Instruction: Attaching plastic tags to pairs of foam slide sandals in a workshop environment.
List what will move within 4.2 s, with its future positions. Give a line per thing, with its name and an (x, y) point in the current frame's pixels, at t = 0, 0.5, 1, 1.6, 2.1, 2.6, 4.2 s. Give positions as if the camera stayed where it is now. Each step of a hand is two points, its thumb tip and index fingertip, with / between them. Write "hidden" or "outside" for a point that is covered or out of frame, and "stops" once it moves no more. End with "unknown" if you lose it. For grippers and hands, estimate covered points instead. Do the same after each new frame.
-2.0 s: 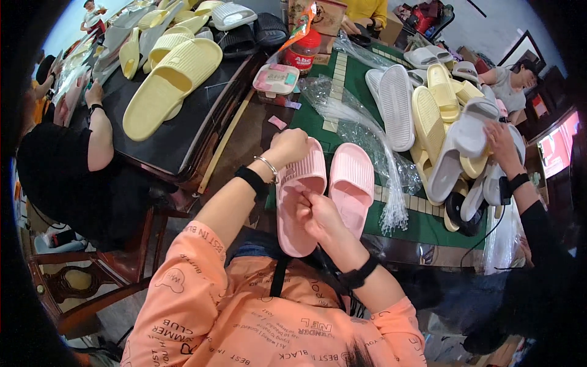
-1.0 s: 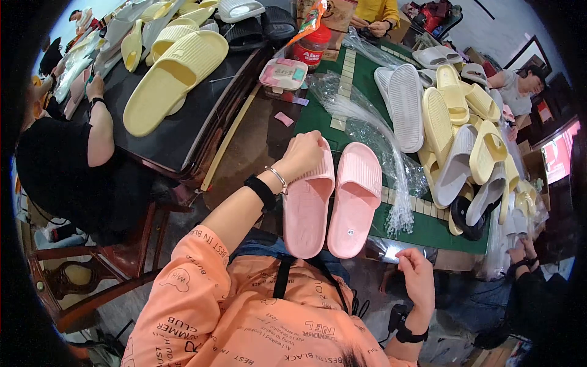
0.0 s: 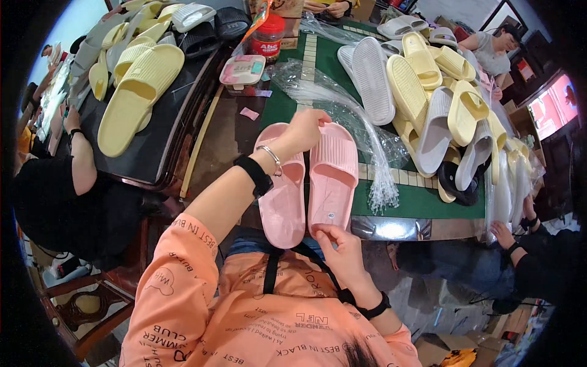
thin clear plastic tag loop: (319, 197) (331, 161) (326, 159) (332, 118) (302, 117) (322, 118) (312, 113)
left hand: (317, 120)/(327, 120) (331, 132)/(329, 135) (331, 138)/(335, 140) (328, 115)/(326, 117) (287, 96)/(301, 100) (318, 118)/(318, 118) (306, 109)/(312, 108)
right hand: (321, 234)/(319, 228) (322, 183)/(328, 174) (319, 183)/(319, 174) (340, 123)/(342, 123) (302, 126)/(305, 122) (325, 115)/(324, 118) (320, 115)/(320, 120)

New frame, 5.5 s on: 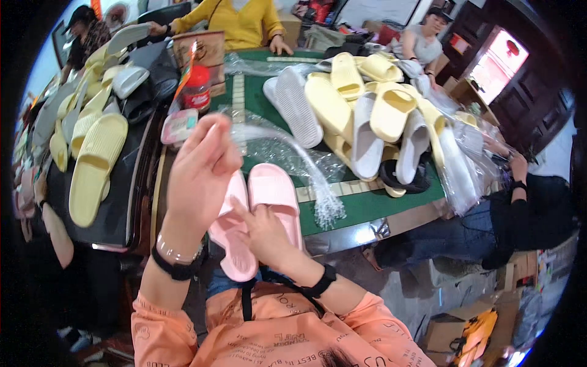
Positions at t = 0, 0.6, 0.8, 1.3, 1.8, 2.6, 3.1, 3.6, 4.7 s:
pink foam slide sandal: (233, 225) (230, 228) (243, 228) (397, 81) (407, 96) (408, 106) stops
pink foam slide sandal: (276, 206) (265, 210) (276, 203) (437, 77) (424, 97) (428, 111) stops
yellow foam slide sandal: (95, 167) (95, 167) (95, 167) (95, 167) (105, 165) (140, 139) (188, 206) (202, 216) (186, 215)
yellow foam slide sandal: (86, 131) (86, 131) (86, 131) (86, 131) (86, 134) (165, 219) (279, 196) (280, 201) (268, 190)
thin clear plastic tag loop: (229, 174) (106, 281) (113, 253) hidden hidden hidden hidden hidden hidden
right hand: (241, 231)/(237, 196) (244, 220)/(257, 185) (257, 218)/(264, 186) (418, 82)/(431, 68) (420, 86)/(423, 76) (249, 182)/(275, 131) (287, 198)/(293, 183) (289, 199)/(293, 189) (279, 193)/(286, 178)

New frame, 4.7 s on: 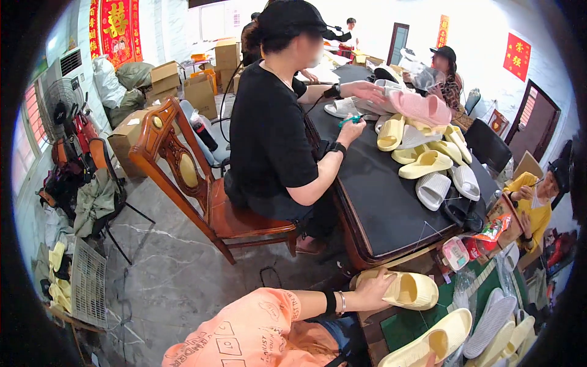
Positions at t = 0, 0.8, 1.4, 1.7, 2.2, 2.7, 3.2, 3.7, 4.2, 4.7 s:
yellow foam slide sandal: (396, 289) (418, 325) (419, 325) (409, 323) (407, 323) (407, 326) (405, 331) stops
yellow foam slide sandal: (429, 342) (424, 351) (427, 350) (427, 350) (427, 350) (427, 350) (427, 350) (427, 350) (415, 355) (413, 355)
thin clear plastic tag loop: hidden hidden (425, 321) (415, 318) (409, 321) (414, 318) (419, 333) (427, 343) (430, 338) (452, 329)
left hand: (388, 301)/(396, 274) (414, 331)/(410, 314) (447, 296)/(447, 298) (441, 295)/(435, 295) (439, 300)/(429, 299) (436, 306)/(428, 301) (448, 291)/(448, 295) (448, 327)/(443, 324) (446, 328)/(441, 325) (457, 320)/(454, 319)
right hand: (434, 352)/(441, 350) (424, 362)/(440, 360) (408, 345)/(401, 342) (412, 331)/(409, 327) (403, 337)/(399, 332) (413, 324)/(411, 322) (404, 358)/(400, 355) (412, 365)/(417, 359) (419, 348)/(421, 346) (438, 343)/(445, 340)

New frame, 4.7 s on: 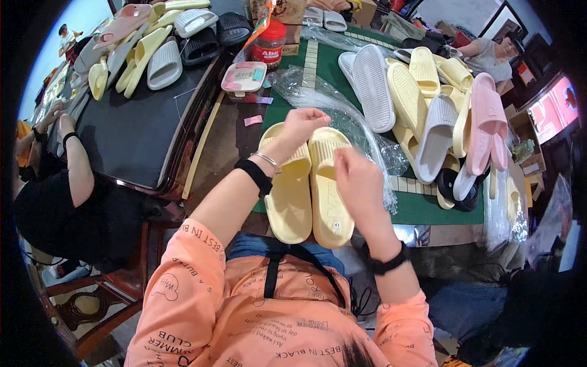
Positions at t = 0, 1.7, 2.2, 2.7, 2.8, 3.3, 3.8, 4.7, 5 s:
thin clear plastic tag loop: (333, 136) (312, 115) (308, 116) (303, 119) (302, 118) (303, 119) (310, 120) stops
left hand: (327, 122)/(325, 123) (301, 113)/(308, 114) (301, 111)/(305, 111) (295, 114)/(299, 115) (294, 113)/(298, 115) (299, 115)/(302, 115) (303, 115)/(308, 116) stops
right hand: (333, 165)/(337, 153) (321, 119)/(319, 123) (313, 123)/(314, 128) (306, 125)/(307, 126) (307, 125)/(308, 127) (308, 126)/(306, 122) (313, 127)/(314, 129) stops

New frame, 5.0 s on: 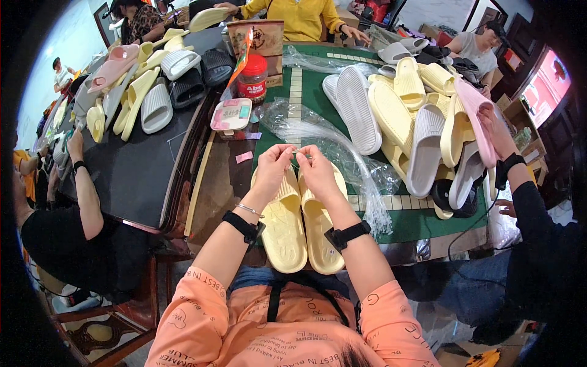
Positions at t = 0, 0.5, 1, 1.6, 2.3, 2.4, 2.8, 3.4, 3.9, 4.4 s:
yellow foam slide sandal: (282, 220) (282, 220) (282, 220) (282, 220) (286, 215) (295, 214) (417, 129) (456, 129) stops
yellow foam slide sandal: (324, 220) (324, 220) (324, 220) (324, 220) (328, 210) (339, 209) (465, 143) (485, 131) stops
light grey foam slide sandal: hidden hidden hidden (124, 72) (124, 72) (124, 72) (124, 72) (127, 67) (135, 65) (134, 18)
light grey foam slide sandal: hidden hidden hidden hidden hidden hidden hidden (113, 90) (117, 85) (110, 61)
thin clear plastic tag loop: (295, 151) (299, 152) (302, 153) (297, 151) (277, 154) (267, 139) hidden hidden hidden hidden
left hand: (291, 149)/(295, 149) (295, 150)/(298, 152) (298, 152)/(300, 155) (288, 144)/(295, 144) (255, 113)/(259, 114) (221, 92)/(225, 90) (130, 104)/(133, 99) (121, 87)/(109, 89) (131, 88)/(122, 92) (117, 63)/(119, 68)
right hand: (299, 156)/(301, 158) (299, 156)/(301, 159) (300, 156)/(302, 162) (316, 166)/(321, 155) (298, 231)/(302, 204) (306, 229)/(312, 204) (442, 152)/(447, 128) (484, 97)/(485, 92) (496, 133)/(497, 128) (396, 123)/(403, 97)

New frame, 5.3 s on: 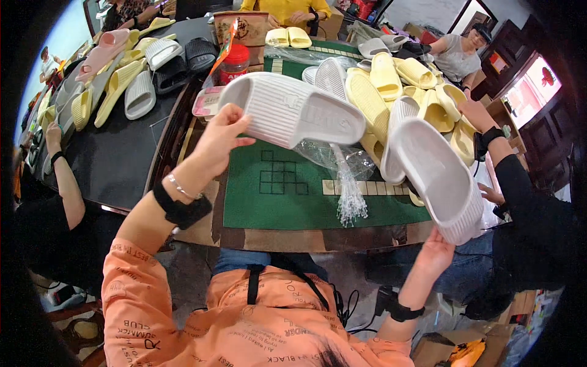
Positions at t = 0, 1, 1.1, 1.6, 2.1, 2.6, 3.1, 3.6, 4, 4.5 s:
light grey foam slide sandal: (290, 110) (233, 177) (240, 187) (263, 198) (263, 198) (263, 198) (266, 201) stops
light grey foam slide sandal: (437, 178) (311, 198) stops
thin clear plastic tag loop: hidden (345, 155) (368, 195) (369, 205) (344, 211) (287, 224) (267, 180) (323, 190) (296, 199) (305, 178)
left hand: (251, 114)/(249, 118) (229, 163)/(222, 136) (236, 164)/(230, 146) (267, 190)/(264, 166) (337, 221)/(342, 209) (278, 202)/(283, 212) (273, 151)/(263, 156) (274, 149)/(272, 152) (281, 138)/(282, 142) (310, 148)/(310, 157)
right hand: (457, 233)/(455, 220) (348, 155)/(353, 153) (372, 195)/(378, 196) (372, 208)/(377, 208) (347, 217)/(351, 215) (289, 240)/(289, 236) (262, 174)/(257, 174) (373, 217)/(370, 213) (312, 229)/(306, 218) (297, 193)/(299, 190)

